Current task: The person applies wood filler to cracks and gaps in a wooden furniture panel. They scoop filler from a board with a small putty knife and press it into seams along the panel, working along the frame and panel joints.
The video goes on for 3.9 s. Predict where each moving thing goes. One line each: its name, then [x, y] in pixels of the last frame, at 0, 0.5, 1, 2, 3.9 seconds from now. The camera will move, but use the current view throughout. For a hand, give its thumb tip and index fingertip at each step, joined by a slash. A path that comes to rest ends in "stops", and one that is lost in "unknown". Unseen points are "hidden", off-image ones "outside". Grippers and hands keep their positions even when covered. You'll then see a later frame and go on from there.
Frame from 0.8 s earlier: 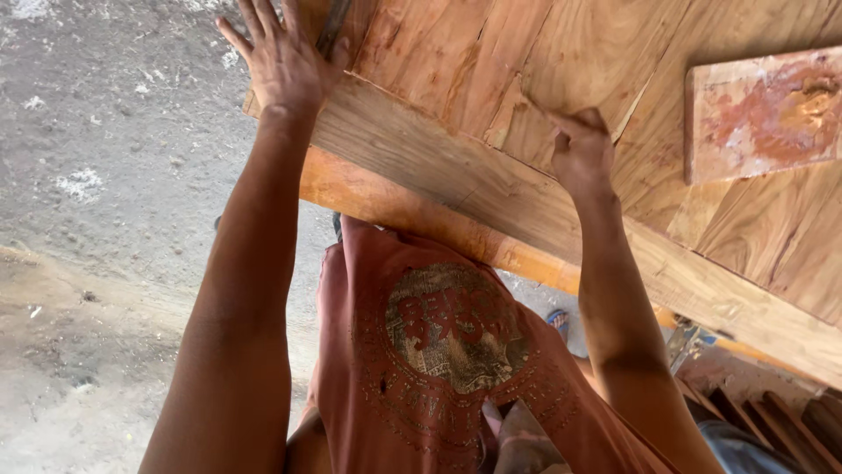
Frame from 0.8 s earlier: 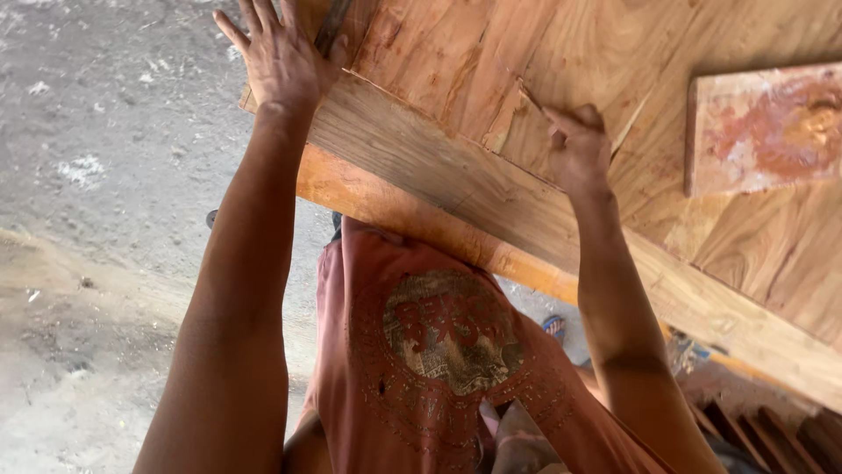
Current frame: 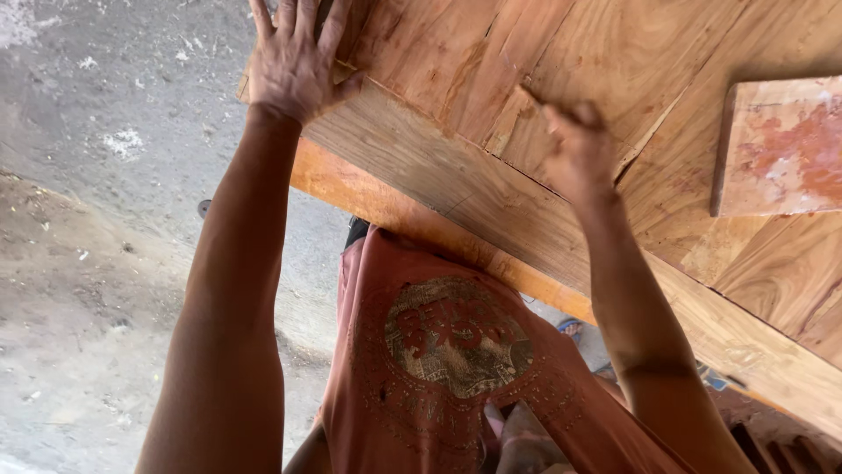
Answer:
small putty knife: [534, 99] [512, 132] [535, 110] [566, 50] [568, 69]
left hand: [366, 78]/outside [362, 70]/outside [362, 67]/outside [365, 67]/outside [364, 60]/outside
right hand: [548, 136]/[535, 120] [546, 139]/[533, 117] [563, 131]/[549, 116] [574, 72]/[579, 67] [590, 92]/[576, 78]

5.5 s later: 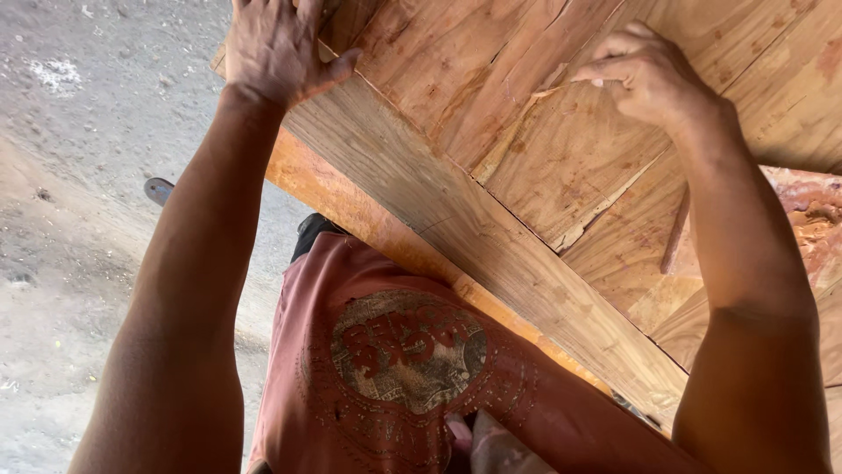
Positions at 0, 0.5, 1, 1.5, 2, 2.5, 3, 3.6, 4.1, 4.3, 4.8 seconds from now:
small putty knife: [563, 87] [566, 65] [533, 140] [515, 143] [531, 140] [539, 134] [571, 124] [549, 102] [572, 105] [583, 108] [595, 103]
right hand: [620, 80]/[587, 81] [594, 80]/[582, 75] [525, 157]/[531, 151] [518, 155]/[531, 134] [527, 157]/[538, 137] [528, 155]/[539, 131] [555, 143]/[563, 127] [551, 123]/[563, 98] [572, 121]/[584, 110] [576, 121]/[590, 104] [584, 131]/[601, 106]

